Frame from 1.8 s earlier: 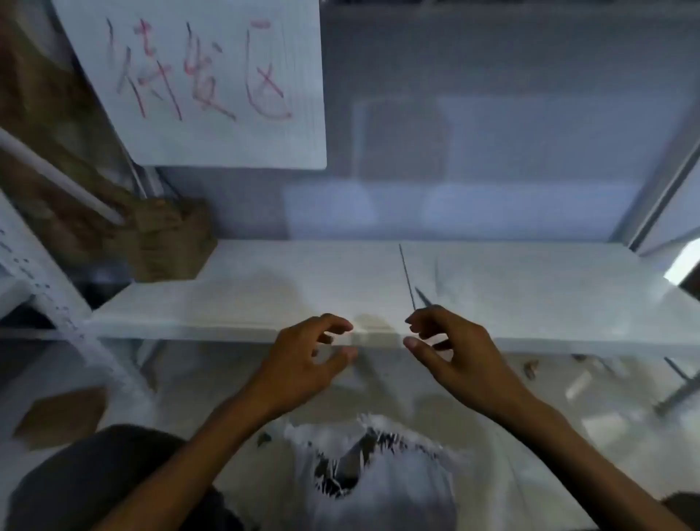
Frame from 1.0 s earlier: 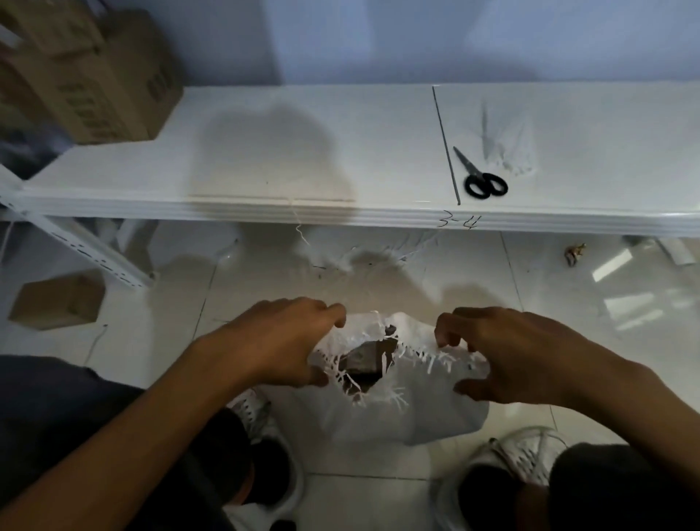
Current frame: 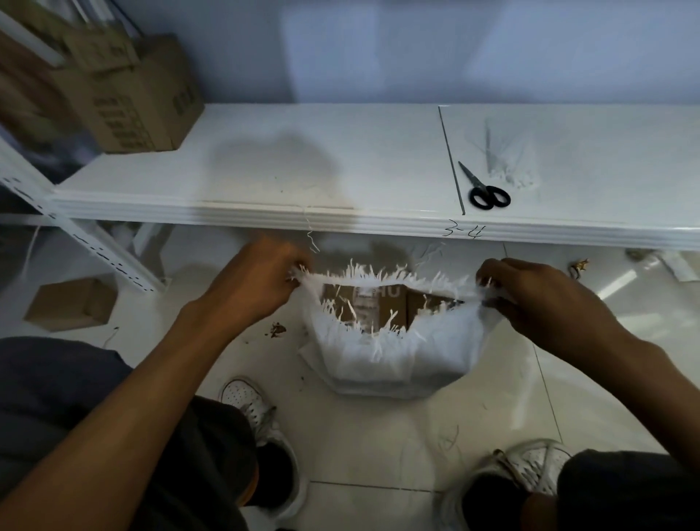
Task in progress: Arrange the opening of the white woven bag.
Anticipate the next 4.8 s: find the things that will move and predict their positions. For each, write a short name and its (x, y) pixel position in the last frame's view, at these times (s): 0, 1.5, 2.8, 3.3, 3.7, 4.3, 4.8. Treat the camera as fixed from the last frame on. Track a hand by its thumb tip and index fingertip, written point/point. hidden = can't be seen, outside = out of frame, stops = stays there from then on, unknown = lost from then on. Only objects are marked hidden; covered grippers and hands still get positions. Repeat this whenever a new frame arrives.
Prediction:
white woven bag: (394, 342) (394, 331) stops
left hand: (299, 284)/(318, 271) (293, 304)/(286, 279) (300, 272)/(304, 264) (292, 274)/(301, 273) (293, 263)/(302, 267) (288, 265)/(299, 266) (294, 270)/(309, 258)
right hand: (491, 307)/(482, 283) (496, 335)/(505, 324) (482, 293)/(493, 315) (500, 291)/(494, 298) (517, 273)/(504, 299) (520, 282)/(508, 303) (517, 278)/(508, 304)

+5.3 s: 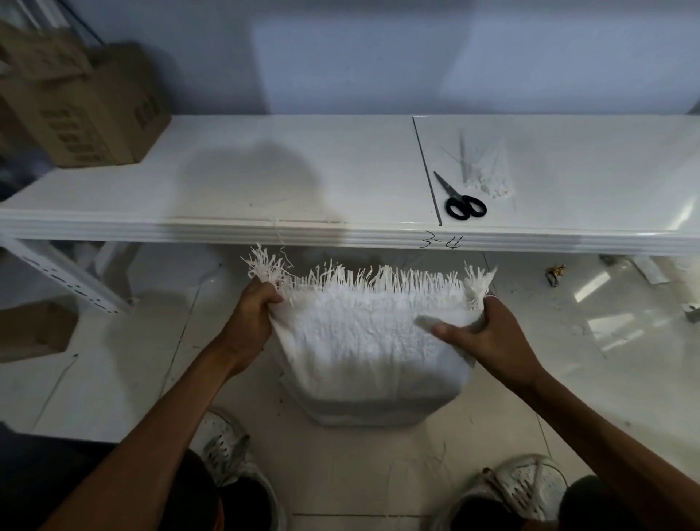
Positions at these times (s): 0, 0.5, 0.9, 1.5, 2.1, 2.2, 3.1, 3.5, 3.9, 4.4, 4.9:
white woven bag: (374, 350) (373, 349) (370, 347) (371, 355) (371, 355) (371, 356) (377, 360) (380, 360) (372, 364) (367, 370) (366, 368)
left hand: (286, 294)/(282, 292) (318, 301)/(311, 298) (314, 288)/(328, 275) (352, 303)/(345, 288) (337, 323)/(358, 287) (339, 322)/(359, 286) (394, 281)/(395, 277) (407, 311)/(399, 298) (396, 295)/(394, 285) (417, 313)/(398, 323) (384, 328)/(384, 332)
right hand: (435, 321)/(447, 316) (436, 297)/(433, 311) (429, 301)/(418, 301) (388, 308)/(389, 307) (399, 305)/(380, 296) (400, 311)/(380, 294) (435, 275)/(388, 270) (467, 276)/(426, 247) unknown

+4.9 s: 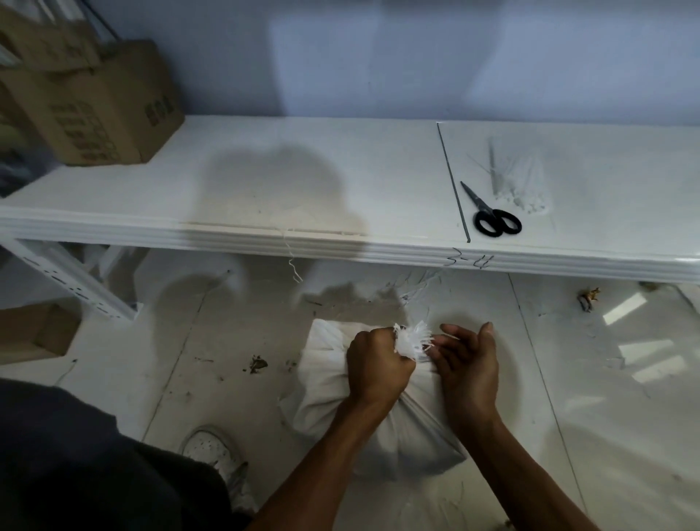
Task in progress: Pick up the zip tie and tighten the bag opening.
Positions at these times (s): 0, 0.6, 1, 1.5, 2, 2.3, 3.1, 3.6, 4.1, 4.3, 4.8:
white woven bag: (377, 400) (369, 375) (380, 372) (382, 367) (383, 371) (383, 370) (383, 375) (380, 380) stops
white zip tie: hidden hidden hidden hidden hidden hidden (523, 192) (552, 201) (433, 297) (429, 320) (415, 344)
left hand: (399, 356)/(399, 359) (377, 325)/(374, 328) (404, 331)/(394, 347) (407, 324)/(396, 333) (413, 314)/(400, 326) (411, 317)/(398, 327) (411, 317)/(403, 323) (412, 325)/(403, 323) (415, 309)/(400, 307) (411, 300)/(395, 305) (411, 320)/(386, 305)
right hand: (486, 324)/(443, 327) (471, 266)/(464, 265) (520, 214)/(525, 214) (519, 199)/(535, 200) (512, 202)/(519, 214) (515, 204)/(516, 208) (544, 194)/(540, 198) (594, 190)/(577, 202) (458, 294)/(451, 304) (449, 315)/(441, 326) (430, 347)/(421, 360)

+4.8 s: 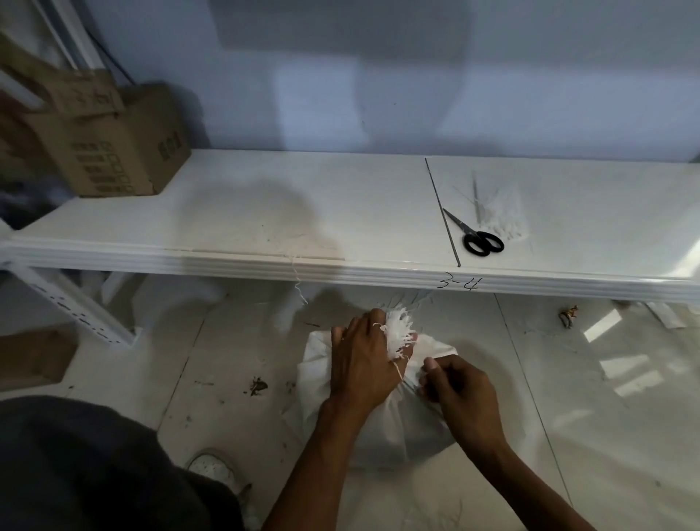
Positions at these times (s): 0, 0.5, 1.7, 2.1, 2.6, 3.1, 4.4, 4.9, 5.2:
white zip tie: (416, 360) (393, 375) (382, 381) (392, 391) (394, 382) (392, 383) (394, 376) stops
left hand: (411, 339)/(387, 325) (396, 398)/(379, 347) (360, 387)/(359, 387) (381, 411)/(386, 403) (391, 378)/(397, 374) (392, 380)/(398, 372) (395, 376)/(396, 366) stops
right hand: (429, 363)/(422, 376) (412, 377)/(406, 391) (410, 383)/(402, 391) (401, 392)/(396, 391) (401, 395)/(394, 394) (399, 391)/(388, 390) (399, 381)/(392, 386) (401, 381)/(394, 380) (397, 381)/(392, 380)

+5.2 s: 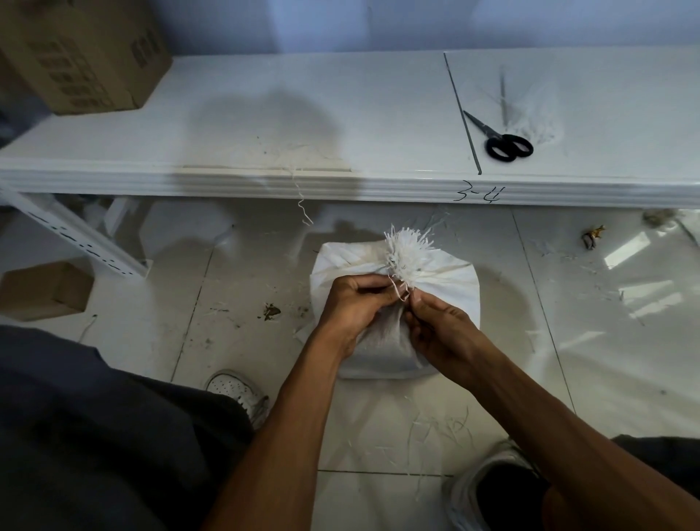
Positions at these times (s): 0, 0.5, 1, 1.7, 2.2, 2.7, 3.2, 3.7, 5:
left hand: (405, 289)/(405, 282) (402, 289)/(402, 280) (407, 289)/(407, 283) (405, 290)/(405, 283) (404, 294)/(405, 287) (403, 291)/(404, 287) (396, 292)/(402, 288) (403, 284)/(406, 284) (384, 288)/(387, 280)
right hand: (409, 297)/(403, 295) (406, 298)/(402, 295) (407, 296)/(402, 293) (409, 298)/(405, 299) (409, 300)/(408, 304) (411, 302)/(411, 311) (412, 309)/(416, 320) (406, 298)/(409, 307) (410, 323)/(419, 335)

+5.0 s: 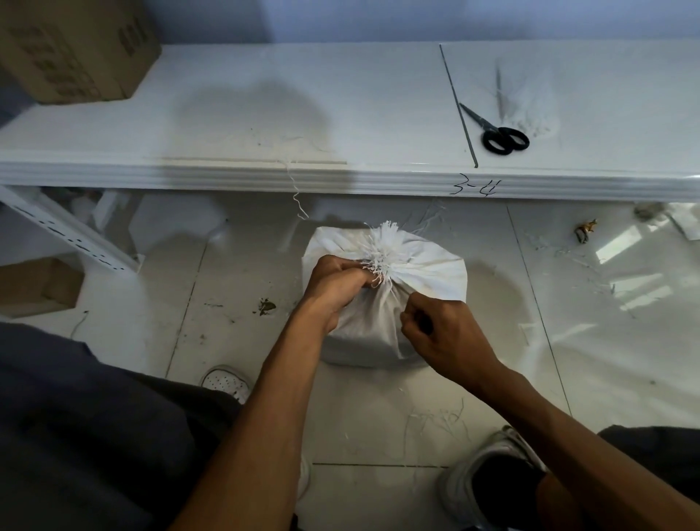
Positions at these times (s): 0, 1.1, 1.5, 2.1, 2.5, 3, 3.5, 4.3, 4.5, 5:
white woven bag: (383, 298) (387, 296) (391, 297) (392, 297) (394, 296) (394, 294) (396, 303) (374, 319) (370, 323) (369, 323)
white zip tie: (396, 289) (396, 294) (401, 294) (400, 291) (403, 293) (404, 282) (413, 303) (408, 279) (404, 271) (399, 268)
left hand: (380, 282)/(384, 273) (384, 286)/(387, 281) (390, 285)/(396, 275) (398, 285)/(395, 289) (398, 283)/(396, 286) (370, 271)/(376, 267) (397, 304)/(400, 244) (380, 276)/(370, 264) (382, 283)/(366, 258) (369, 266)/(362, 249)
right hand: (407, 317)/(415, 328) (397, 314)/(415, 339) (402, 311)/(419, 337) (399, 301)/(415, 325) (399, 308)/(418, 331) (414, 297)/(430, 323) (428, 304)/(435, 330) (438, 281)/(426, 290) (433, 270)/(426, 279) (418, 270)/(421, 260)

